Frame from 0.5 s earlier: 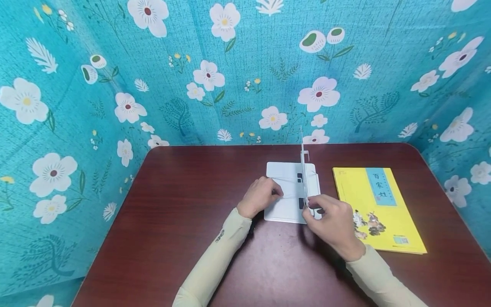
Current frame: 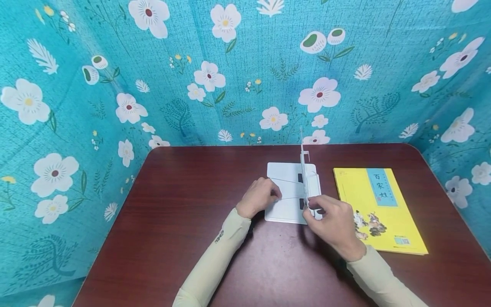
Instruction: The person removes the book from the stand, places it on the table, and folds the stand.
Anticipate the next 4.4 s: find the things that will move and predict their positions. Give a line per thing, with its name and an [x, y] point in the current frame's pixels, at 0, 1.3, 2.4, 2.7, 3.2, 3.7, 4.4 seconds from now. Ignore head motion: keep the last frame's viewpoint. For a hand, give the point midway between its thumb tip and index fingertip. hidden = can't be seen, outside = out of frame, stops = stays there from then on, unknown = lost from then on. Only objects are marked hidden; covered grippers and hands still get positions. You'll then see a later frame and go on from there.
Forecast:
white folding book stand with cartoon print: [299, 189] [289, 185] [286, 184] [284, 186] stops
left hand: [283, 197] [274, 164] [257, 171] [253, 175] [251, 180] [250, 184] [250, 186]
right hand: [312, 206] [296, 209] [282, 214] [282, 214] [281, 216] [282, 217] [291, 217]

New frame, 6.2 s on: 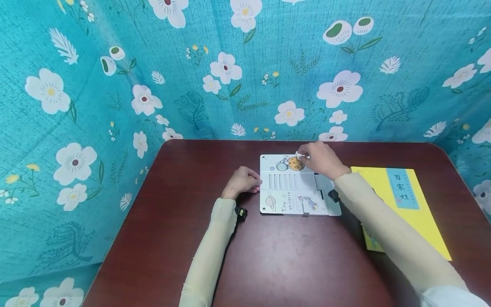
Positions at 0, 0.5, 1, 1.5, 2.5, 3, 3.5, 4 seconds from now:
right hand: [304, 157] [303, 152] [303, 153] [303, 154] [328, 174] [327, 175] [325, 178] [323, 177]

